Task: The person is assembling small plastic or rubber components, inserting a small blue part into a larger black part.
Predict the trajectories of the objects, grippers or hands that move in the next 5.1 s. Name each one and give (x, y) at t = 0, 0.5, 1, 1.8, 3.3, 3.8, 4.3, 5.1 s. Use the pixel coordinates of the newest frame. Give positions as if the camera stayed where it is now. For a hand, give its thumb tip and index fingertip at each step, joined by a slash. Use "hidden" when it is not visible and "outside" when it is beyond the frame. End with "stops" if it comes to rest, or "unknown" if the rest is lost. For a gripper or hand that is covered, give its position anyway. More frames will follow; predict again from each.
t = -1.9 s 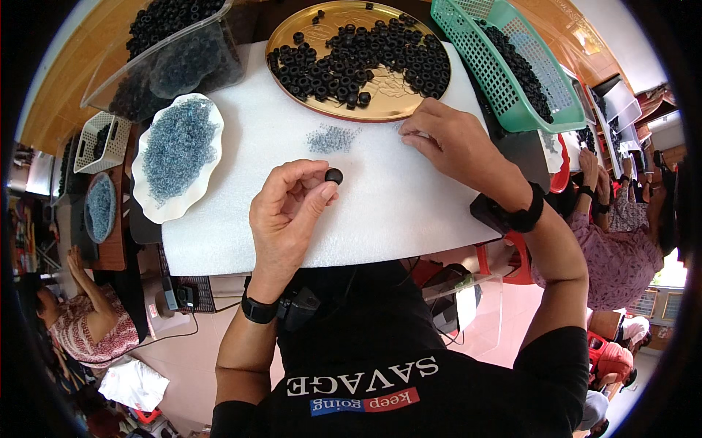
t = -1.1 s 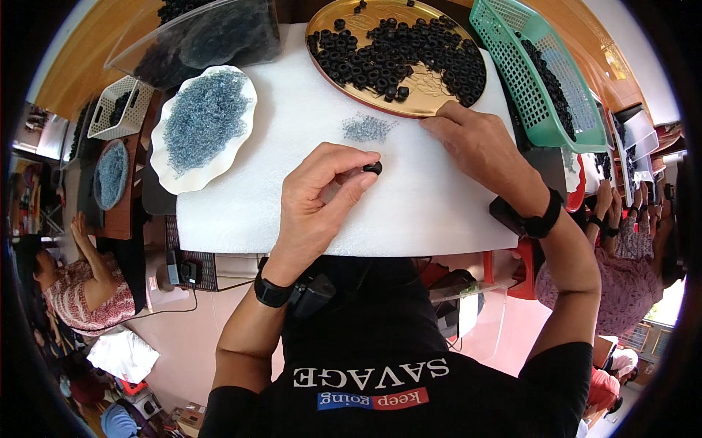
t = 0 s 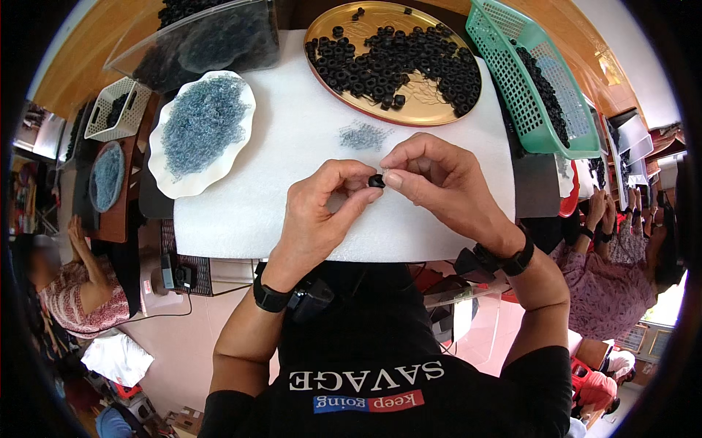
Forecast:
black ring-shaped part: (376, 181) (365, 178) (369, 186) (366, 184) (360, 177) (362, 176) (367, 182) (365, 172)
small black plug: hidden hidden hidden hidden (429, 153) (403, 171) (380, 152) (381, 165)
tiny translucent blue insert: (381, 173) (377, 179) (373, 185) (369, 184) (363, 175) (364, 174) (370, 180) hidden
left hand: (376, 194)/(372, 173) (365, 187)/(365, 165) (366, 198)/(374, 177) (364, 198)/(369, 174) (358, 191)/(360, 166) (360, 190)/(361, 164) (365, 195)/(369, 168) (361, 184)/(367, 159)
right hand: (391, 181)/(385, 167) (399, 197)/(377, 174) (451, 74)/(448, 73) (421, 82)/(414, 81) (434, 166)/(426, 147) (408, 186)/(404, 165) (387, 161)/(373, 142) (392, 171)/(389, 157)

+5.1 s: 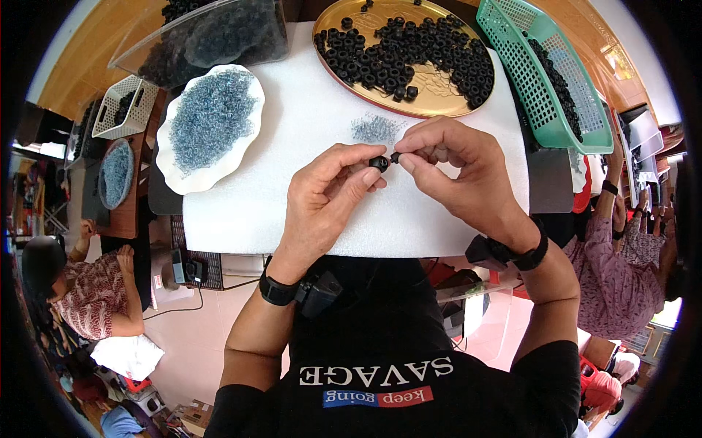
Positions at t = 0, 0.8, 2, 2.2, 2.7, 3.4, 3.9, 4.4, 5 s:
black ring-shaped part: (378, 164) (370, 159) (396, 159) (400, 160) (406, 161) (409, 169) (409, 172) (415, 168) (426, 194)
small black plug: (395, 158) (379, 154) (411, 153) (412, 154) (418, 159) hidden hidden (429, 166) hidden
left hand: (375, 177)/(381, 151) (368, 168)/(376, 144) (400, 177)/(400, 147) (404, 175)/(405, 146) (406, 178)/(411, 147) (408, 186)/(421, 154) (405, 180)/(422, 150) (414, 180)/(428, 150) (422, 207)/(444, 177)
right hand: (407, 164)/(403, 150) (385, 161)/(387, 149) (425, 155)/(410, 144) (423, 159)/(413, 147) (428, 155)/(418, 152) (430, 167)/(404, 176) (423, 167)/(396, 171) (439, 157)/(421, 179) (440, 206)/(413, 194)

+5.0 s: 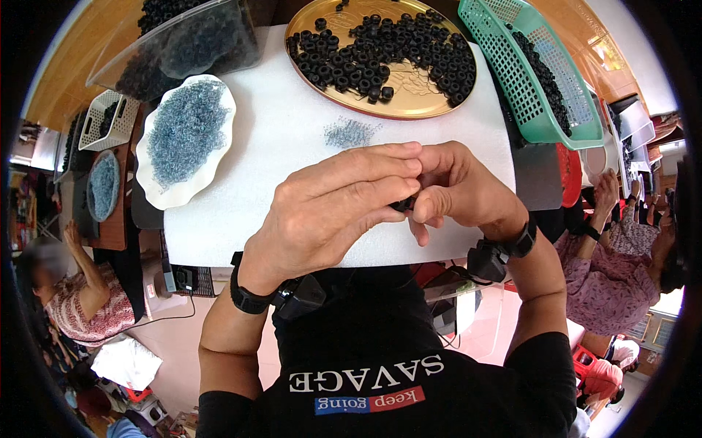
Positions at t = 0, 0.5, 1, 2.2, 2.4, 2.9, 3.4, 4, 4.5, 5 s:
black ring-shaped part: (401, 203) (381, 171) (373, 176) (386, 194) (394, 210) (411, 227) (404, 192) (565, 82) hidden hidden
small black plug: hidden hidden hidden (400, 190) (408, 207) hidden hidden hidden hidden hidden
black ring-shaped part: (386, 94) (386, 94) (386, 94) (386, 94) (386, 94) (386, 94) (386, 94) (386, 94) (386, 94) (399, 127)
left hand: (398, 216)/(419, 184) (383, 185)/(398, 147) (373, 184)/(386, 155) (389, 208)/(398, 177) (393, 224)/(407, 192) (410, 240)/(430, 213) (406, 214)/(426, 182) (350, 184)/(355, 158) (341, 178)/(345, 150) (343, 180)/(347, 154)
right hand: (415, 215)/(389, 202) (401, 162)/(375, 172) (395, 182)/(380, 175) (412, 192)/(407, 189) (417, 216)/(411, 200) (422, 242)/(391, 212) (425, 201)/(393, 190) (568, 91)/(560, 74) (406, 91)/(405, 82) (404, 144)/(398, 119)

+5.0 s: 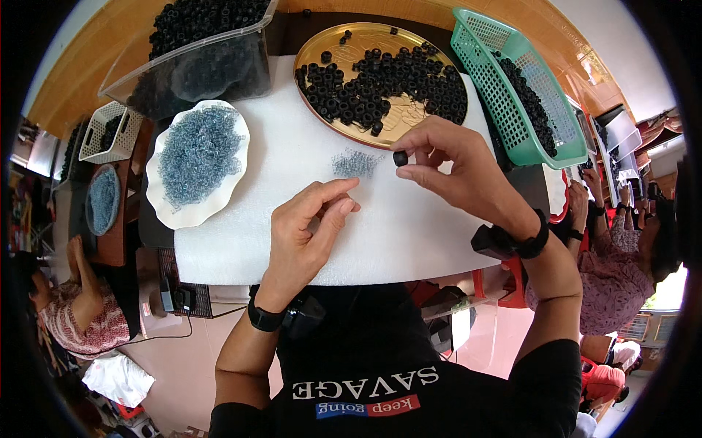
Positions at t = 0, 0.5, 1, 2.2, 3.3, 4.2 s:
black ring-shaped part: (400, 158) (375, 203) (331, 192) (328, 191) (370, 200) (361, 184)
left hand: (350, 206)/(353, 182) (368, 213)/(367, 192) (331, 199)/(336, 176) (327, 201)/(328, 176) (371, 215)/(368, 188) (363, 197)/(361, 176)
right hand: (405, 173)/(399, 150) (378, 216)/(383, 191) (396, 175)/(391, 159) (407, 166)/(395, 151) (403, 200)/(396, 190) (382, 227)/(371, 183)

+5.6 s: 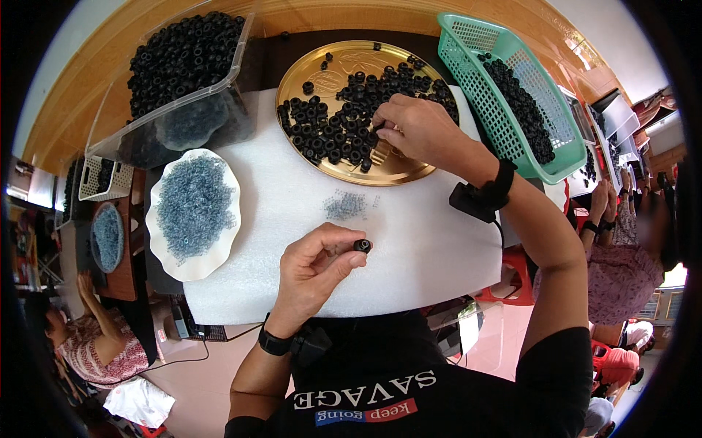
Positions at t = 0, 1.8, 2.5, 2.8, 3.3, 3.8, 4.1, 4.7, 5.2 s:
black ring-shaped part: (362, 246) (352, 245) (355, 230) (356, 231) (352, 230) (355, 234) (357, 235) (357, 238) (363, 250)
small black plug: (378, 128) (366, 198) (363, 230) (363, 227) (360, 230) (365, 234) (368, 233) (371, 241) (374, 248)
left hand: (362, 261)/(363, 237) (356, 257)/(355, 232) (351, 243)/(354, 217) (352, 245)/(356, 219) (359, 244)/(356, 216) (361, 249)/(359, 220) (362, 249)/(360, 222) (366, 251)/(364, 228) (367, 259)/(366, 238)
right hand: (383, 134)/(384, 126) (378, 202)/(367, 190) (373, 236)/(365, 222) (373, 237)/(368, 222) (371, 239)/(364, 225) (377, 236)/(370, 226) (378, 234)/(374, 225) (372, 239)/(372, 233) (377, 243)/(362, 240)

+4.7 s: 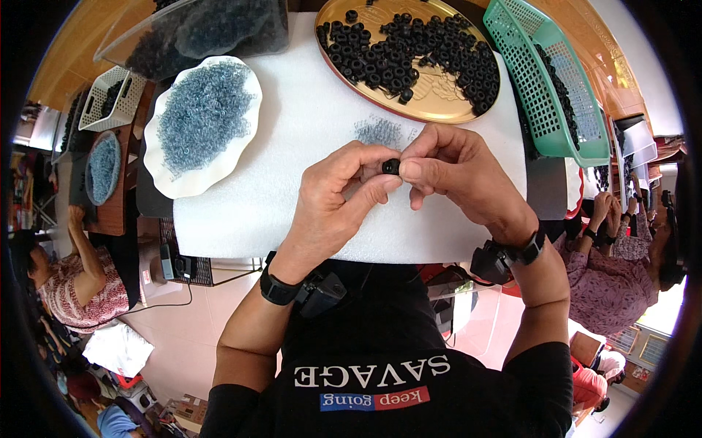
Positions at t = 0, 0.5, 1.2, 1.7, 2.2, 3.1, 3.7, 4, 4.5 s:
black ring-shaped part: (391, 166) (397, 179) (436, 219) (446, 220) (435, 203) (432, 193) (446, 229) (455, 245) (456, 228)
small black plug: (408, 171) (409, 180) (437, 202) (459, 220) (450, 199) (446, 190) (460, 231) (468, 246) hidden
left hand: (397, 184)/(399, 158) (399, 192)/(404, 166) (430, 229)/(446, 208) (443, 239)/(461, 204) (432, 219)/(443, 190) (430, 206)/(445, 175) (445, 238)/(469, 207) (451, 266)/(474, 235) (454, 248)/(476, 227)
right hand: (410, 168)/(407, 164) (417, 171)/(394, 171) (456, 217)/(408, 205) (475, 220)/(432, 222) (461, 211)/(447, 200) (454, 204)/(449, 197) (473, 234)/(439, 217) (482, 259)/(444, 234) (476, 238)/(436, 209)

